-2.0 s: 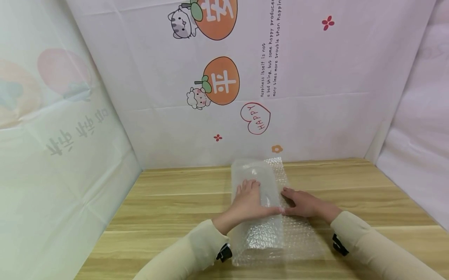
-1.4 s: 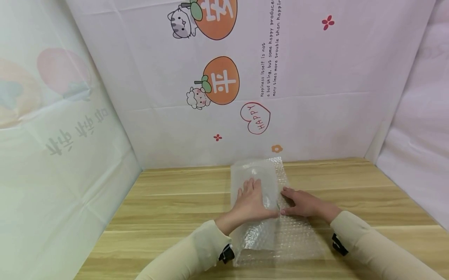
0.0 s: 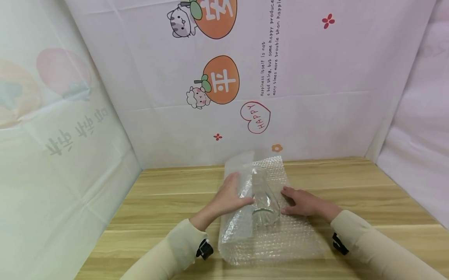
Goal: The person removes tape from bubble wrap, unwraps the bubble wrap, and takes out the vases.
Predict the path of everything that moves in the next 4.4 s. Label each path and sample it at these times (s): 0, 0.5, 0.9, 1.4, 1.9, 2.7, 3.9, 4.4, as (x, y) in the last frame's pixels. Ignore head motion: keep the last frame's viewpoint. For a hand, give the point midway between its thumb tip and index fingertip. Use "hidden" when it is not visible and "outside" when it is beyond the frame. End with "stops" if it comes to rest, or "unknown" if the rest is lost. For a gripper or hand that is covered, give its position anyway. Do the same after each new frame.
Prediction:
clear bubble wrap sheet: (262, 215) (258, 214) (255, 214) (253, 214) (251, 215) (249, 215) (246, 217) (243, 217)
left hand: (249, 185) (239, 187) (231, 190) (223, 194) (217, 197) (209, 200) (197, 200) (190, 206)

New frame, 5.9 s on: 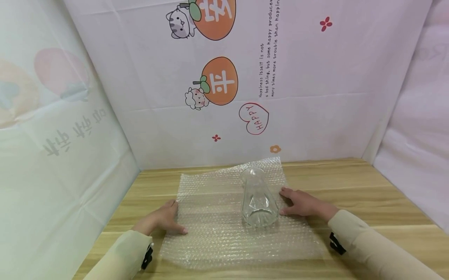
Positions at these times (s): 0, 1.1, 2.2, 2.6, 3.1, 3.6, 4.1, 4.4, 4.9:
left hand: (186, 216) (186, 207) (236, 174) (253, 186) (259, 185) (258, 187) (260, 188) (259, 187) (258, 180)
right hand: (285, 201) (290, 191) (286, 178) (283, 189) (282, 196) (285, 203) (286, 203) (286, 203) (283, 200)

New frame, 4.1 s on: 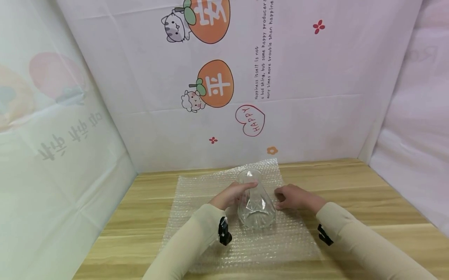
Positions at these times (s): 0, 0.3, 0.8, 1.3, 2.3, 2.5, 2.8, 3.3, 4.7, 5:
clear glass vase: (255, 201) (254, 201) (252, 196) (235, 186) (197, 172) (190, 172) (179, 172) (164, 176) (135, 184) (131, 187)
left hand: (257, 189) (256, 189) (255, 182) (237, 173) (197, 164) (190, 163) (179, 164) (163, 166) (135, 176) (131, 179)

